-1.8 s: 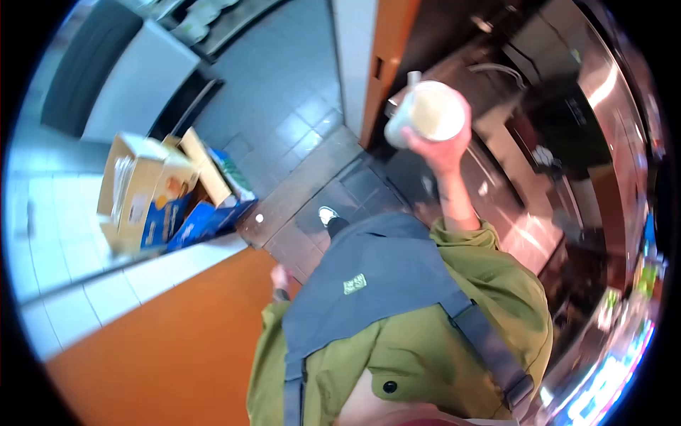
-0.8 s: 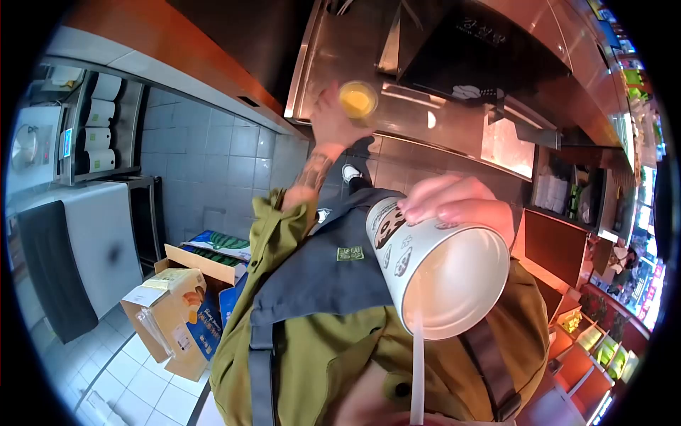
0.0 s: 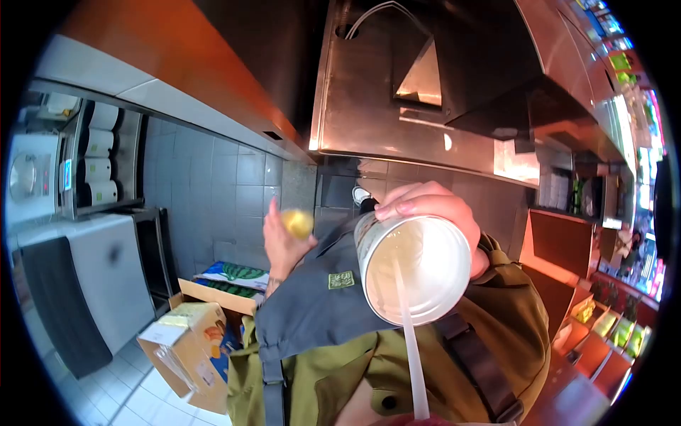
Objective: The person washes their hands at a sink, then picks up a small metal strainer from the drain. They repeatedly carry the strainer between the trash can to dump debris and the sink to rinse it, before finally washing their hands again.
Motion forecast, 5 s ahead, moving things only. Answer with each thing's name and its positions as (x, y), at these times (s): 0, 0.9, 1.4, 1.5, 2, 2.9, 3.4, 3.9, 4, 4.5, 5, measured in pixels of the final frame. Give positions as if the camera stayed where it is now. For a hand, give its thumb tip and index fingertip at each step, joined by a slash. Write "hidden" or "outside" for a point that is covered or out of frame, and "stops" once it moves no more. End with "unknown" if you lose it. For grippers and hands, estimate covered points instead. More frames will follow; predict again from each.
white printed paper cup with straw: (412, 266) (299, 199) hidden hidden hidden hidden hidden hidden hidden hidden hidden
small clear cup of yellow sauce: (297, 223) (192, 260) (139, 196) (133, 181) (98, 92) (125, 38) outside outside outside hidden hidden
left hand: (309, 236)/(272, 200) (208, 264)/(177, 240) (162, 205)/(137, 189) (156, 190)/(135, 175) (114, 99)/(107, 89) (132, 39)/(122, 46) outside outside outside outside outside
right hand: (405, 305)/(401, 208) (276, 214)/(338, 171) (353, 115)/(370, 114) (344, 111)/(360, 112) (207, 92)/(213, 94) outside outside outside outside outside (145, 29)/(146, 31)

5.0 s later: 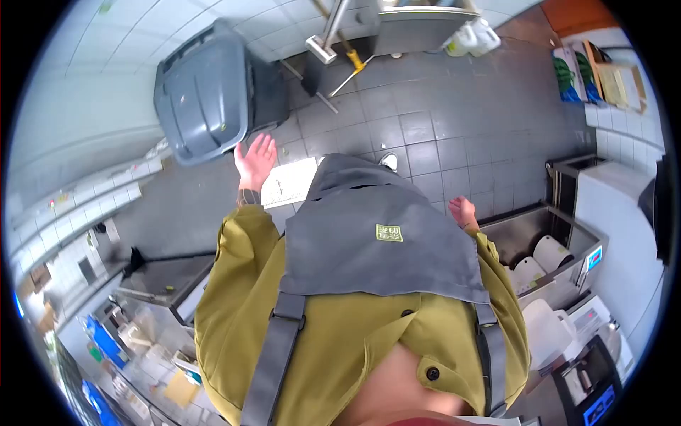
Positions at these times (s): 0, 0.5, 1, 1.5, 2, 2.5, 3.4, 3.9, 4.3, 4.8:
chrome tap handle: hidden hidden hidden hidden hidden outside (405, 423) (403, 421) (408, 423) (413, 411)
left hand: (239, 143)/(264, 135) (453, 61)/(467, 87) (452, 239)/(438, 255) (337, 370)/(306, 349) (308, 401)/(285, 377) (395, 415)/(369, 407) (434, 420)/(410, 421) (401, 402)/(402, 400) (399, 409)/(396, 406) (342, 387)/(350, 387)
right hand: (458, 195)/(453, 196) (439, 238)/(434, 235) (277, 252)/(275, 248) (229, 144)/(233, 135) (253, 159)/(252, 148) (232, 379)/(229, 368) outside outside outside (251, 386)/(256, 384)

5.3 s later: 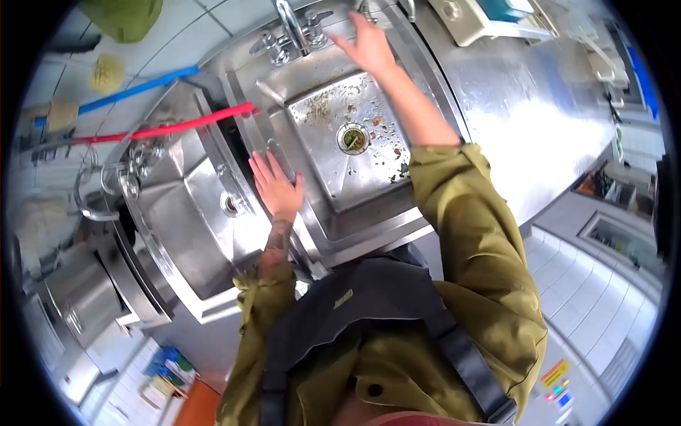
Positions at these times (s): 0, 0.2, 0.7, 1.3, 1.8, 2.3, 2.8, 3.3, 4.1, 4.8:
gray trash can lid: (375, 355) (375, 355) (375, 355) (375, 355) (375, 355) (375, 355) (375, 355) (375, 355) (375, 355) outside
small metal drain strainer: (353, 140) (353, 140) (353, 140) (353, 140) (353, 140) (353, 140) (351, 143) (359, 134) (346, 206) (245, 370)
curved chrome faucet spout: (291, 26) (291, 26) (309, 41) (318, 40) (325, 44) stops
left hand: (298, 172)/(268, 152) (298, 171)/(271, 150) (293, 170)/(268, 150) (293, 168)/(268, 149) (293, 168)/(269, 148) (293, 167)/(269, 148) (293, 167)/(271, 148) (294, 170)/(271, 150) (383, 391)/(385, 386) (396, 409)/(388, 403)
right hand: (336, 35)/(351, 23) (311, 24)/(326, 10) (315, 23)/(331, 17) (332, 20)/(333, 20) (336, 65)/(342, 64) (359, 165)/(358, 152) (354, 161)/(357, 152) (364, 147)/(367, 143) (355, 214)/(351, 201) (257, 364)/(252, 360)

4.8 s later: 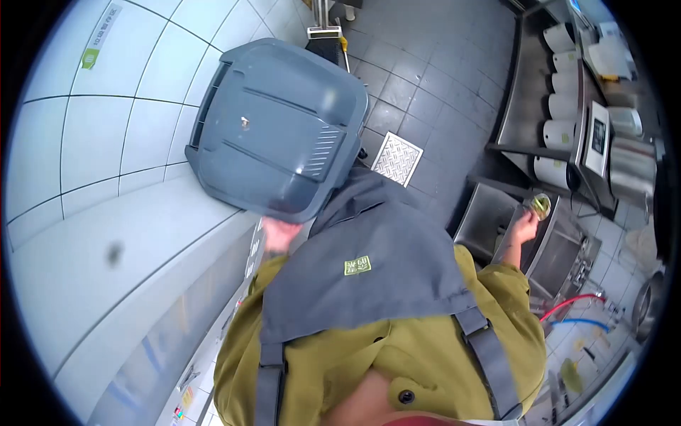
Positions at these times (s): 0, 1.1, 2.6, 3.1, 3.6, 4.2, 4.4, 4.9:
gray trash can lid: (279, 130) (166, 86) (469, 257) (469, 257) (469, 257) (469, 257) (469, 257) hidden
small metal drain strainer: (541, 207) (299, 146) (481, 350) (476, 333) stops
left hand: (268, 205)/(286, 198) (128, 212)/(135, 189) (516, 264)/(512, 252) (549, 273)/(543, 262) (547, 264)/(541, 257) (542, 276)/(548, 263) (520, 326)/(531, 326) (508, 341)/(507, 342)
right hand: (528, 213)/(530, 210) (299, 145)/(297, 143) (480, 351)/(478, 351) (477, 336)/(476, 337) (517, 371)/(517, 377) (517, 373)/(517, 371) (522, 377)/(521, 369) (474, 371)/(473, 369)

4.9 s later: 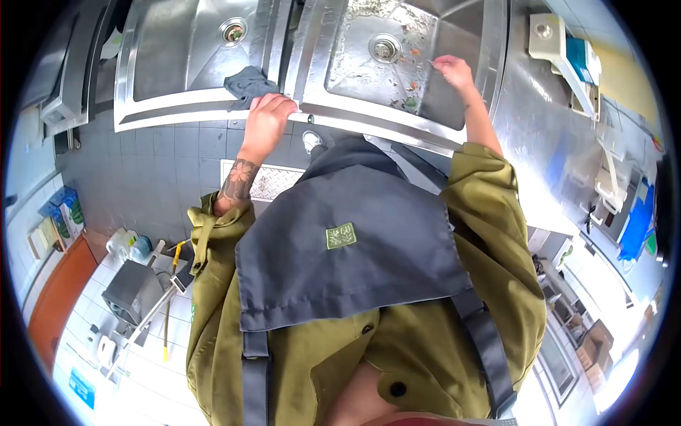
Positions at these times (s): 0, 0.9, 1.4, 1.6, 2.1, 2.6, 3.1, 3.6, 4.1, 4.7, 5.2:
left hand: (290, 112)/(294, 108) (312, 130)/(317, 120) (311, 130)/(316, 125) (311, 128)/(315, 126) (311, 126)/(314, 117) (312, 126)/(314, 124) (312, 128)/(314, 120) (314, 121)/(314, 114) (314, 129)/(316, 127) (309, 125)/(311, 121) (311, 119)/(308, 113)
right hand: (436, 64)/(436, 62) (420, 96)/(422, 93) stops

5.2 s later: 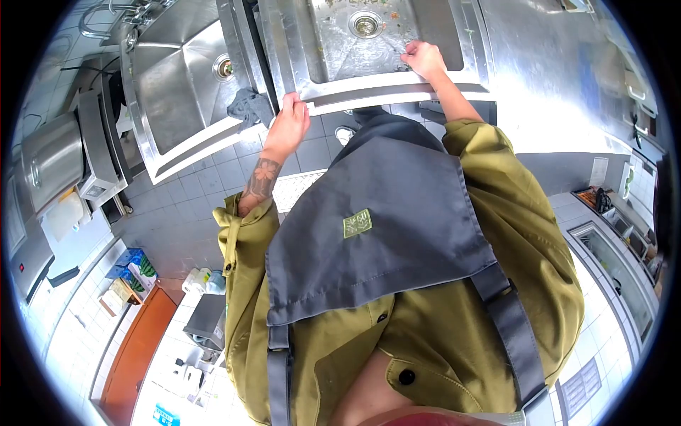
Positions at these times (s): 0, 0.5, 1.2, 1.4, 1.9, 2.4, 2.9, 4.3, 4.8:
gray trash can lid: hidden hidden (311, 326) (311, 326) (311, 326) (315, 333) (315, 355) hidden (324, 375)
small white sticker: (306, 105) (312, 219) (318, 289) (332, 314) (330, 318) (320, 308) (337, 313) hidden hidden
green vegetable scrap: hidden hidden hidden hidden (294, 299) hidden hidden hidden (283, 342)
left hand: (307, 112)/(303, 108) (228, 95)/(224, 95) (315, 291)/(314, 290) (330, 316)/(329, 314) (329, 320)/(330, 318) (320, 310)/(322, 308) (338, 317)/(335, 315) unknown
right hand: (403, 56)/(408, 50) (403, 60)/(408, 55) (249, 145)/(245, 139) (275, 194)/(271, 187) (310, 213)/(312, 209) (286, 339)/(293, 332) (287, 377)/(294, 372) unknown

